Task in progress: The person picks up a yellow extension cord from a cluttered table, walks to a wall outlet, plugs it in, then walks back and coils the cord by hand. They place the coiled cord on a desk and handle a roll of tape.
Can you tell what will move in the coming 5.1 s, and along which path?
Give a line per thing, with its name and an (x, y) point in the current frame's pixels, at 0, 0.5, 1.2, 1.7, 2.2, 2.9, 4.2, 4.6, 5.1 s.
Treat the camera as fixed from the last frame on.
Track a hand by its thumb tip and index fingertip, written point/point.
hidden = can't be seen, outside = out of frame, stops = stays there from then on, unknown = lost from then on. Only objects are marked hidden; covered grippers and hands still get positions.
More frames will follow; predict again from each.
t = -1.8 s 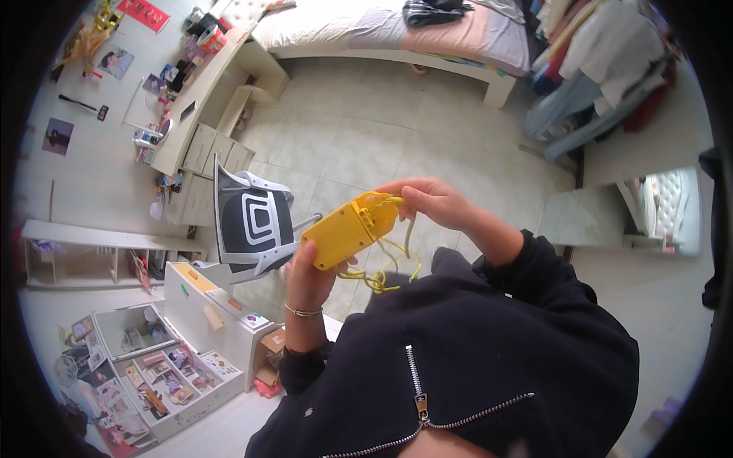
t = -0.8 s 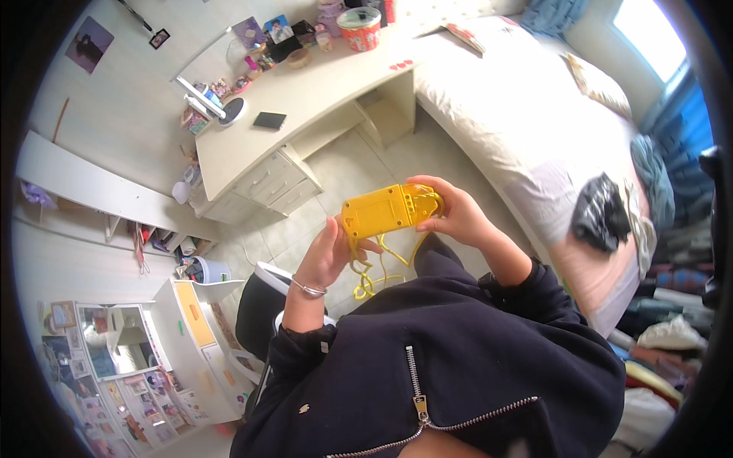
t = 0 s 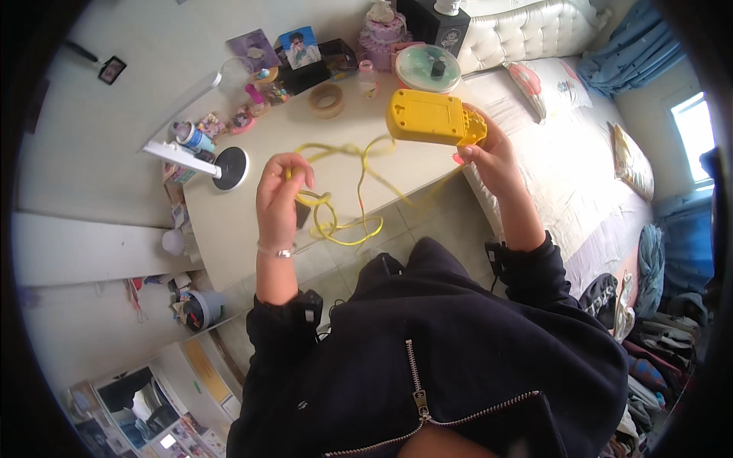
yellow power strip with cord: (434, 119) (381, 123) (384, 147) (391, 126) stops
roll of clear packing tape: (325, 100) (325, 100) (326, 102) (334, 90) (346, 99) (345, 90) (350, 89) (349, 86) (350, 81)
left hand: (299, 178)/(301, 167) (282, 161)/(282, 158) (334, 125)/(328, 119) (307, 110)/(323, 109) (348, 117)/(344, 110) (333, 109)/(336, 104) (332, 109)/(329, 100) (318, 104)/(321, 98) (302, 88)/(314, 88)
right hand: (458, 150)/(460, 108) (399, 128)/(396, 110) (394, 149)/(399, 136) (361, 107)/(349, 96) (355, 121)/(355, 110) (361, 114)/(353, 112) (363, 104)/(348, 111) (373, 107)/(346, 99) (369, 103)/(350, 106)

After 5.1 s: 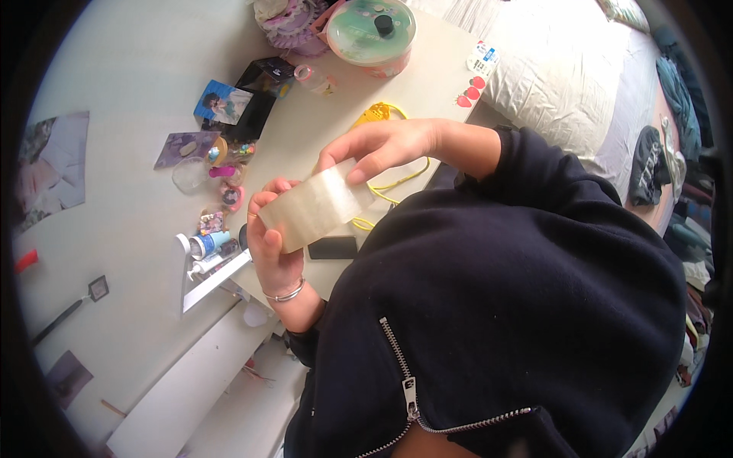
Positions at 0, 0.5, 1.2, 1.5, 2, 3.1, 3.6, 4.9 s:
roll of clear packing tape: (313, 207) (321, 192) (323, 204) (323, 205) (335, 187) (345, 190) (347, 190) (353, 184)
left hand: (268, 234)/(275, 195) (281, 208)/(282, 179) (285, 220)/(283, 188) (278, 222)/(281, 189) (324, 185)/(315, 170) (324, 196)/(329, 176) (331, 188)/(334, 174) (345, 190)/(336, 164)
right hand: (349, 184)/(329, 190) (344, 177)/(339, 182) (347, 181)/(345, 190) (340, 174)/(339, 188) (318, 152)/(340, 162) (319, 156)/(348, 167) (320, 153)/(354, 163) (343, 126)/(337, 153)

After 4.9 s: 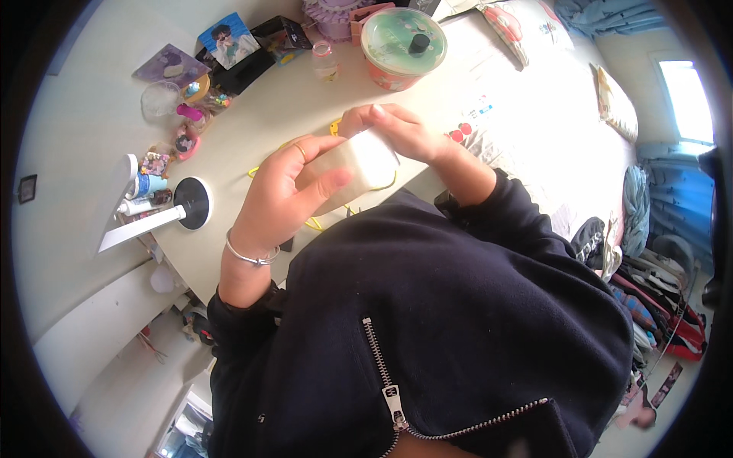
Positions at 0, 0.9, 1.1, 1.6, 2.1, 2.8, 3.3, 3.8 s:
roll of clear packing tape: (349, 171) (343, 165) (343, 164) (329, 144) (326, 143) (318, 141) (332, 143) (335, 145)
left hand: (346, 173)/(339, 144) (345, 182)/(334, 143) (341, 180)/(331, 142) (335, 164)/(315, 126) (333, 169)/(316, 128) (306, 164)/(299, 125) (299, 144)/(307, 129) (293, 156)/(308, 134)
right hand: (368, 111)/(341, 135) (364, 155)/(338, 134) (375, 148)/(337, 133) (351, 158)/(332, 88) (359, 148)/(331, 92) (348, 173)/(332, 92) (343, 157)/(339, 97) (344, 159)/(340, 101)

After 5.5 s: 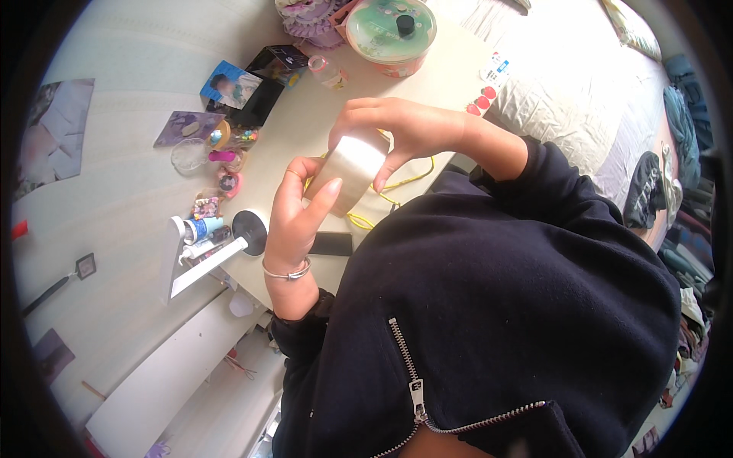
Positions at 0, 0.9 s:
roll of clear packing tape: (348, 171) (315, 141)
left hand: (336, 182)/(330, 168) (312, 166)/(298, 147)
right hand: (380, 193)/(336, 144) (353, 132)/(341, 88)

